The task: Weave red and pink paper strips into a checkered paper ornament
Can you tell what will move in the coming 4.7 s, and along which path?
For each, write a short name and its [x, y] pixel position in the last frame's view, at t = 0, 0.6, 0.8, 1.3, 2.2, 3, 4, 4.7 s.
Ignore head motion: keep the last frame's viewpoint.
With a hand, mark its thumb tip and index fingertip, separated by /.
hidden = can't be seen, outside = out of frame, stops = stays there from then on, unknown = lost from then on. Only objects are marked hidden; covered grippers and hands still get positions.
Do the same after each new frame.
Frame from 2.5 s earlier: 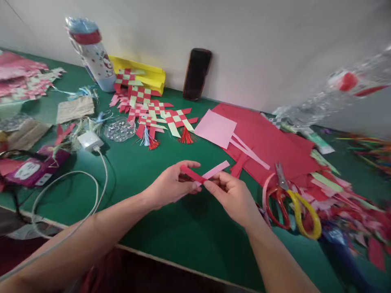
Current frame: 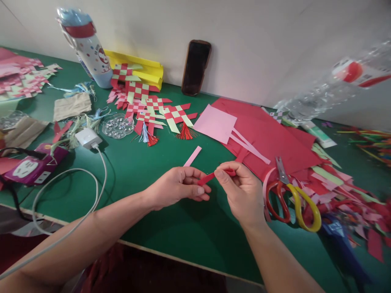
red paper strip: [211, 177] [203, 177] [203, 175] [203, 176] [204, 173] stops
left hand: [211, 193]/[207, 181] [207, 180]/[202, 178] [204, 179]/[201, 174] [204, 177]/[200, 173] [200, 173]/[200, 174] [197, 165]/[194, 169] [199, 173]/[198, 176] [196, 170]/[194, 165]
right hand: [217, 168]/[218, 173] [209, 173]/[208, 177] [209, 173]/[211, 181] [206, 175]/[210, 183] [209, 173]/[212, 179] [217, 173]/[218, 177] [209, 175]/[209, 181] [218, 169]/[217, 177]

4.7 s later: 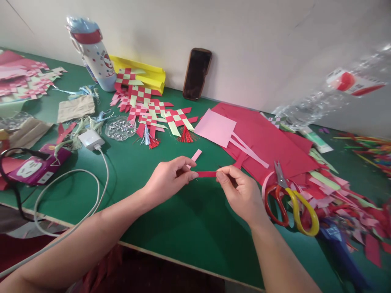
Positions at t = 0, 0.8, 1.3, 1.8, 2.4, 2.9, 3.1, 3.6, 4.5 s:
pink paper strip: [195, 156] [192, 164] [190, 164] [190, 165] [204, 182] [208, 202] [203, 201] [206, 198] [215, 189]
left hand: [196, 173]/[194, 168] [179, 169]/[177, 169] [175, 166]/[175, 168] [175, 166]/[174, 169] [205, 184]/[202, 175] [215, 191]/[216, 195] [217, 195]/[212, 196] [214, 200]/[215, 185] [214, 203]/[217, 186]
right hand: [217, 172]/[217, 180] [227, 167]/[224, 163] [204, 179]/[195, 176] [206, 178]/[199, 176] [214, 173]/[209, 169] [212, 180]/[200, 169] [207, 182]/[197, 172] [214, 181]/[200, 171] [218, 175]/[217, 179]

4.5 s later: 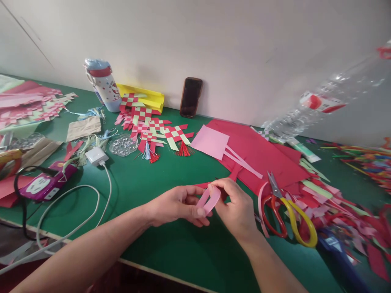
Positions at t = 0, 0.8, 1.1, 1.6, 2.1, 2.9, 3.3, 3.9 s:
pink paper strip: [210, 199] [200, 192] [212, 187] [212, 187] [202, 189] [204, 185] [200, 183] [201, 185]
left hand: [209, 212]/[213, 197] [208, 198]/[197, 206] [208, 210]/[205, 196] [199, 187]/[196, 193] [198, 188]/[196, 191] [194, 178]/[189, 184] [191, 175]/[187, 182] [196, 184]/[193, 184]
right hand: [213, 187]/[212, 190] [201, 196]/[200, 183] [210, 185]/[213, 193] [207, 187]/[210, 193] [202, 190]/[202, 196] [206, 189]/[206, 189] [212, 185]/[211, 190] [212, 185]/[213, 196]

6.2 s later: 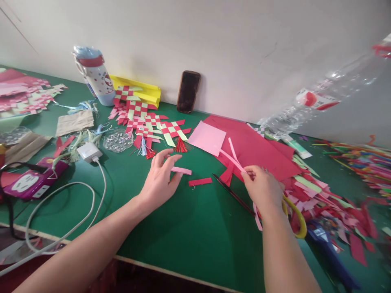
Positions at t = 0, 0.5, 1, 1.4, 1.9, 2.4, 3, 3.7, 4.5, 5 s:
pink paper strip: [233, 161] [193, 184] [198, 175] [191, 181] [188, 183] [188, 181] [186, 178] [186, 178] [191, 170] [206, 186]
pink paper strip: [236, 159] [178, 156] [186, 168] stops
left hand: [177, 170]/[180, 157] [187, 181]/[198, 174] [186, 176]/[192, 170] [187, 171]/[193, 172] [196, 179]/[197, 181] [194, 179]/[188, 171] [192, 176]/[187, 169] [192, 176]/[187, 169] [196, 180]/[199, 185] [197, 196]/[197, 203]
right hand: [244, 172]/[244, 172] [196, 185]/[193, 186] [206, 188]/[203, 192] [200, 193]/[197, 193] [197, 188]/[196, 189] [195, 194]/[198, 179] [198, 189]/[196, 194] [197, 189]/[196, 197] [192, 191]/[192, 200] [198, 190]/[201, 193]

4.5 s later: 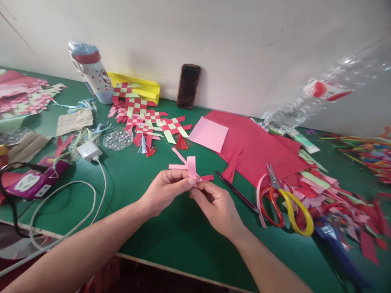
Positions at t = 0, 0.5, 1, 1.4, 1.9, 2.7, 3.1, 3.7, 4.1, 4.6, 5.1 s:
pink paper strip: [192, 168] [207, 184] [204, 184] [205, 180] [200, 184] [200, 184] [175, 162] [172, 162] [170, 162] [166, 162] [166, 162]
pink paper strip: [184, 161] [184, 161] [184, 161] [184, 161] [184, 161] [184, 161] [184, 161] [193, 174] [199, 168] [191, 174] [187, 180]
left hand: [197, 178]/[200, 183] [199, 193]/[199, 201] [199, 192]/[197, 198] [199, 185]/[195, 189] [199, 187]/[195, 195] [195, 187]/[196, 193] [169, 161]/[170, 167] [175, 167]/[182, 159] [179, 165]/[182, 166] [194, 178]/[196, 180] [196, 181]/[199, 178]
right hand: [193, 188]/[193, 198] [199, 188]/[203, 190] [215, 176]/[216, 186] [218, 174]/[218, 182] [200, 184]/[203, 187] [206, 181]/[203, 186] [202, 181]/[204, 175] [208, 178]/[205, 180] [216, 175]/[212, 176] [198, 186]/[196, 188] [194, 186]/[195, 178]

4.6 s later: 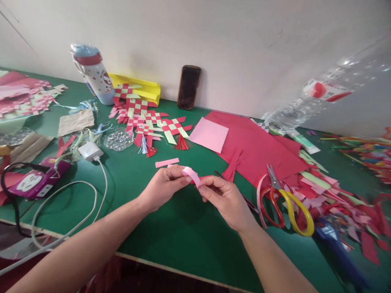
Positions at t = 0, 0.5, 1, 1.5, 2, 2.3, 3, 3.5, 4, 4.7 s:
pink paper strip: [192, 174] [188, 179] [191, 173] [188, 171] [186, 170] [190, 169] [200, 188] [203, 181] [203, 180] [207, 180]
left hand: [195, 178]/[196, 180] [196, 181]/[199, 178] [202, 189]/[200, 179] [199, 177]/[192, 184] [199, 180]/[196, 184] [197, 177]/[195, 185] [196, 194]/[194, 200] [199, 185]/[195, 191] stops
right hand: [198, 186]/[196, 188] [194, 186]/[196, 178] [199, 182]/[198, 188] [199, 186]/[194, 189] [199, 184]/[197, 191] [195, 186]/[195, 193] [201, 183]/[204, 188] [213, 175]/[213, 181] [212, 175]/[213, 181] [203, 181]/[204, 182]

